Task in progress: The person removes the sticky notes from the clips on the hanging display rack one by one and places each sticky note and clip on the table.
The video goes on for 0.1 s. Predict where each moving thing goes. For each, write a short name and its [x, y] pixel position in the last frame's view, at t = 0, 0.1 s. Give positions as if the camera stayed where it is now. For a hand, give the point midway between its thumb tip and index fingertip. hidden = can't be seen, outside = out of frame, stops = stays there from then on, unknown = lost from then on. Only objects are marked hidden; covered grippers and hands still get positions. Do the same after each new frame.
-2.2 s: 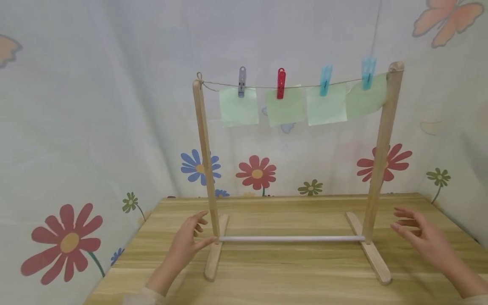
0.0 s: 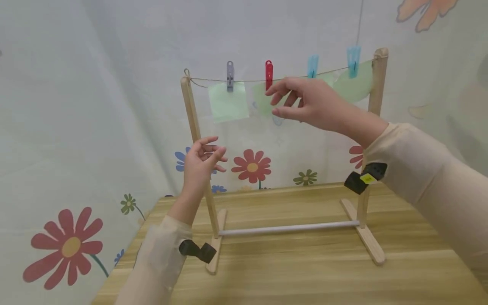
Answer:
right hand: [266, 107] [260, 98]

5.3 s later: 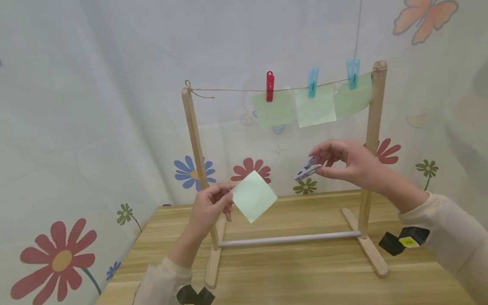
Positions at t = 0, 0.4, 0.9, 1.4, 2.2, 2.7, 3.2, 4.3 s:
pale green sticky note: [254, 197] [257, 212] [258, 232] [260, 247] [259, 264] [257, 267] stops
gray clothespin: [308, 170] [318, 187] [324, 209] [326, 223] [328, 246] [332, 252] [332, 257] [331, 261]
left hand: [231, 191] [236, 203] [240, 220] [242, 233] [242, 249] [241, 253] stops
right hand: [307, 164] [315, 181] [323, 204] [325, 219] [328, 242] [331, 249] [331, 253] [329, 258]

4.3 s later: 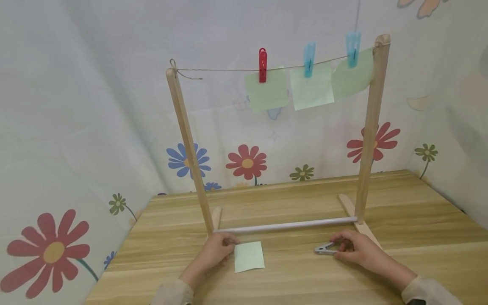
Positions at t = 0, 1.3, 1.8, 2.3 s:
left hand: [233, 242] [238, 211] [242, 193] [246, 173]
right hand: [324, 245] [328, 206] [322, 177] [304, 145]

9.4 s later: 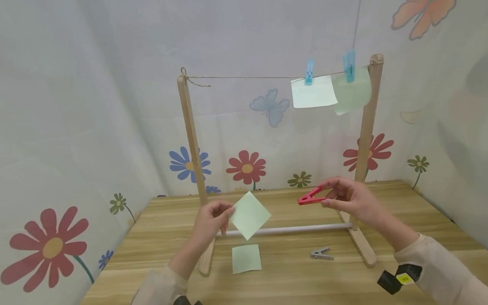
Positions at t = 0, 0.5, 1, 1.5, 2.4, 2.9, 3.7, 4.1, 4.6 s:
pale green sticky note: [250, 215] [242, 227] [234, 238] [233, 245] [235, 255] stops
red clothespin: [312, 197] [317, 218] [325, 237] [329, 250] [332, 260] [331, 263] stops
left hand: [231, 208] [224, 219] [218, 229] [216, 236] [220, 246] stops
right hand: [314, 195] [318, 213] [325, 232] [330, 245] [331, 256] [330, 257] [329, 260] stops

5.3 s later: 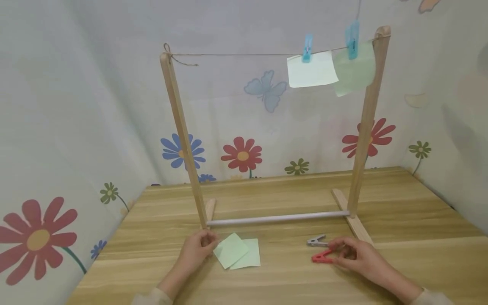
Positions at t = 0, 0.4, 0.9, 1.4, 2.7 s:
left hand: [214, 238] [214, 237] [219, 229] [234, 205] [278, 101]
right hand: [324, 250] [327, 242] [332, 225] [333, 201] [326, 66]

